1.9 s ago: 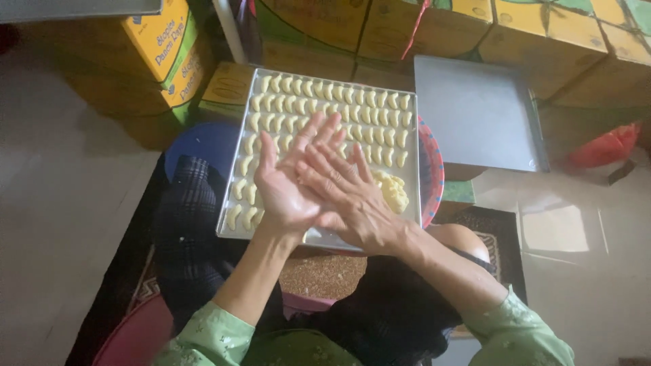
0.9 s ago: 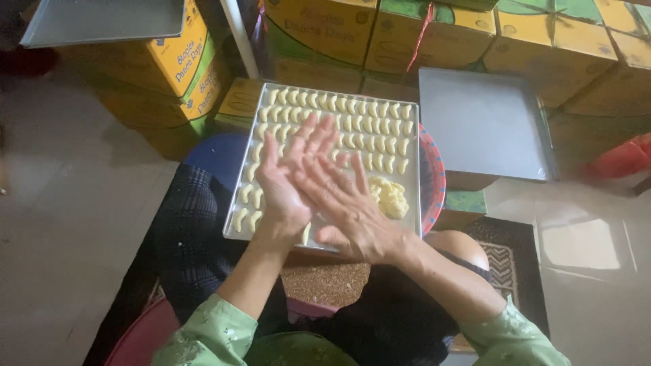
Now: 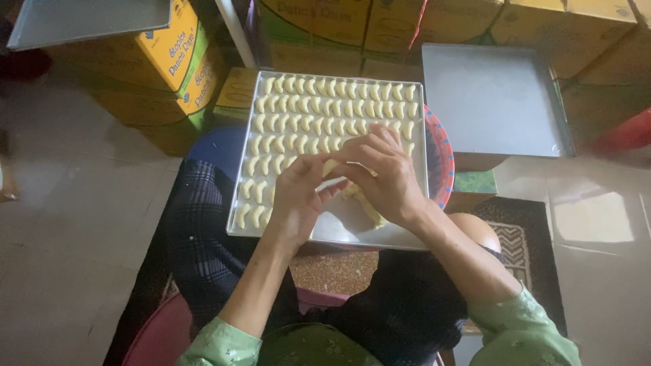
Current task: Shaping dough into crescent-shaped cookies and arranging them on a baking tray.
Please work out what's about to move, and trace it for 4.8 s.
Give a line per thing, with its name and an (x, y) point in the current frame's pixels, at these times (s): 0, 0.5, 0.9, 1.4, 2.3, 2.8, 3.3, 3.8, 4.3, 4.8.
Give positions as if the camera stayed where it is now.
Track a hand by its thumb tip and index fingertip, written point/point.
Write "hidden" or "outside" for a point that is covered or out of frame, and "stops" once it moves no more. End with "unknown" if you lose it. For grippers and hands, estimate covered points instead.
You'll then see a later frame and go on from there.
small crescent dough piece: (331, 167) (329, 168) (326, 168) (325, 170) (301, 175) (305, 215) (308, 226) stops
left hand: (317, 161)/(325, 158) (317, 165)/(330, 162) (322, 170)/(327, 161) (324, 176)/(331, 161) (283, 171)/(318, 162) (252, 172)/(275, 154) (258, 176)/(278, 163) (257, 180)/(276, 167) (257, 184)/(276, 170) (263, 183)/(280, 170)
right hand: (335, 169)/(332, 157) (336, 173)/(333, 161) (331, 184)/(326, 154) (334, 176)/(330, 162) (331, 178)/(330, 150) (324, 212)/(314, 212) (317, 223)/(317, 223) (302, 241)/(317, 221) (298, 236)/(316, 220) (306, 231)/(318, 220)

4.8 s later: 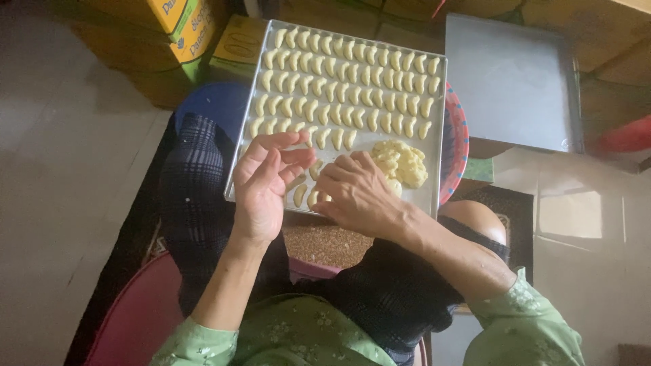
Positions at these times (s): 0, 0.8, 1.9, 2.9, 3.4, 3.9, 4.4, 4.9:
small crescent dough piece: hidden hidden (397, 148) (402, 142) (397, 138) (361, 143) (330, 147) (335, 147)
left hand: (276, 149)/(294, 136) (329, 155)/(335, 144) (397, 189)/(404, 149) (387, 196)/(396, 176) (394, 162)/(398, 130) (373, 146)/(383, 134) (328, 139)/(330, 135) (341, 153)/(338, 129)
right hand: (311, 204)/(324, 194) (386, 160)/(387, 158) (401, 151)/(398, 144) (406, 147)/(404, 135) (397, 145)/(401, 133) (379, 155)/(377, 142) (359, 177)/(359, 171) (364, 168)/(364, 173)

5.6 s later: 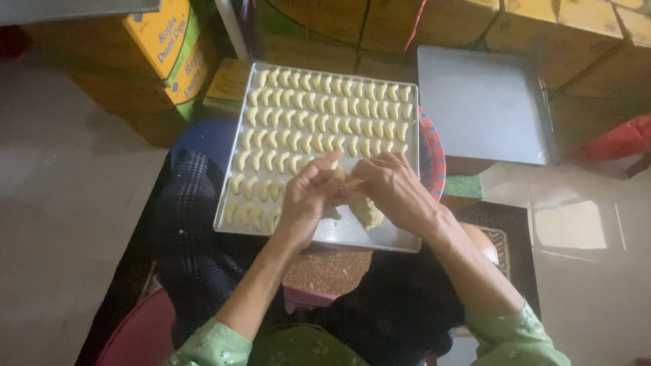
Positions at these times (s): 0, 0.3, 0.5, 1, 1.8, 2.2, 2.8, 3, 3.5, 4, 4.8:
small crescent dough piece: (336, 166) hidden hidden hidden (350, 176) hidden hidden hidden hidden hidden hidden
left hand: (344, 178)/(343, 158) (344, 177)/(349, 167) (344, 174)/(349, 157) (356, 168)/(360, 162) (347, 170)/(356, 174) (350, 173)/(355, 171) (349, 168)/(357, 168) (347, 168)/(357, 168) (336, 160)/(357, 166) (336, 160)/(357, 171) (323, 155)/(357, 158)
right hand: (359, 187)/(358, 183) (364, 191)/(360, 190) (370, 163)/(364, 155) (355, 170)/(351, 165) (353, 177)/(355, 170) (355, 173)/(356, 168) (344, 184)/(338, 169) (347, 176)/(337, 170) (338, 174)/(329, 156) (339, 180)/(334, 166) (332, 180)/(330, 165)

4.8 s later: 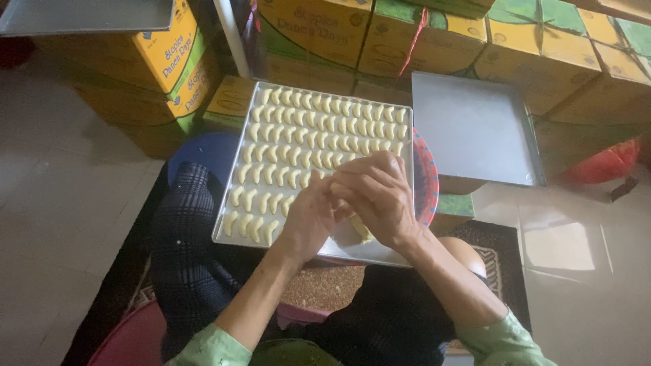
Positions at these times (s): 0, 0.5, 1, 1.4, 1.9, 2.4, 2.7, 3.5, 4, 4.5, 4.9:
small crescent dough piece: hidden hidden hidden hidden hidden (313, 192) (316, 192) (327, 180) (309, 209) stops
left hand: (324, 170)/(356, 173) (280, 146)/(336, 131) (268, 141)/(321, 131) (270, 145)/(328, 132) (259, 141)/(311, 124) (275, 145)/(324, 131) (293, 147)/(332, 134) (328, 170)/(332, 176) (260, 175)/(276, 168) (257, 189)/(274, 182) (267, 194)/(279, 187)
right hand: (333, 194)/(331, 180) (326, 222)/(305, 178) (318, 232)/(296, 183) (322, 234)/(298, 177) (318, 253)/(290, 185) (324, 208)/(314, 158) (319, 198)/(317, 183) (330, 180)/(329, 171) (312, 206)/(316, 198) (306, 208)/(309, 207) (328, 208)/(328, 198)

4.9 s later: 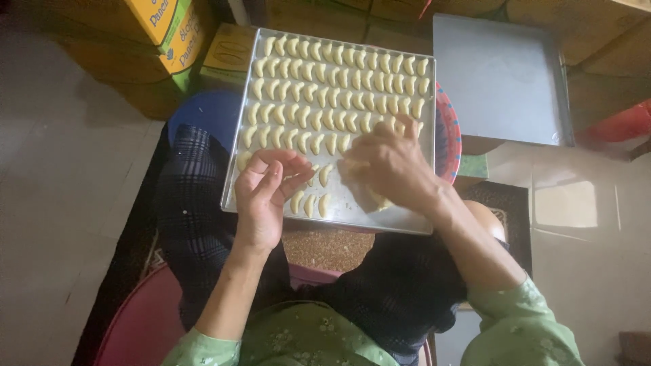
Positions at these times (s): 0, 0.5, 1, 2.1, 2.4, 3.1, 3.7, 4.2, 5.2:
small dough piece: hidden hidden (367, 150) hidden hidden (347, 202) (355, 160) hidden hidden
left hand: (280, 161)/(292, 153) (286, 164)/(298, 157) (314, 164)/(317, 153) (312, 160)/(316, 151) (310, 159)/(314, 150) (311, 161)/(315, 152) (351, 146)/(364, 134) (350, 147)/(365, 139) (346, 147)/(376, 145)
right hand: (344, 174)/(344, 163) (349, 176)/(348, 177) (371, 149)/(368, 144) (340, 171)/(347, 177) (336, 177)/(341, 183) (344, 202)/(343, 209) (356, 167)/(351, 146) (367, 156)/(360, 149) (355, 157)/(344, 144)

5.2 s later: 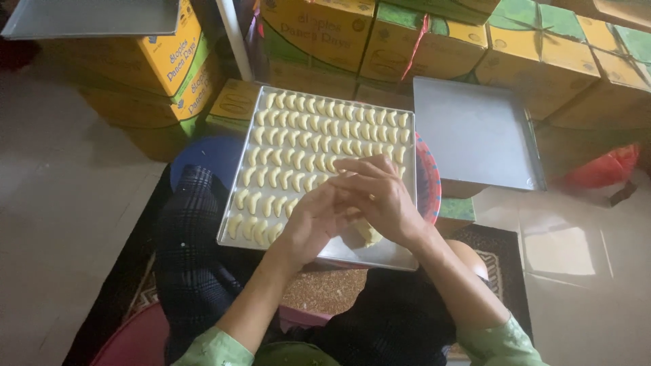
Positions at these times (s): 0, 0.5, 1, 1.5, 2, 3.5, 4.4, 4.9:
left hand: (331, 185)/(358, 183) (328, 179)/(355, 179) (336, 177)/(357, 182) (333, 182)/(360, 192) (274, 154)/(320, 131) (255, 146)/(310, 131) (240, 144)/(289, 125) (264, 154)/(316, 141)
right hand: (340, 195)/(331, 183) (335, 199)/(333, 185) (336, 196)/(333, 182) (337, 193)/(335, 183) (308, 225)/(303, 195) (306, 257)/(284, 192) stops

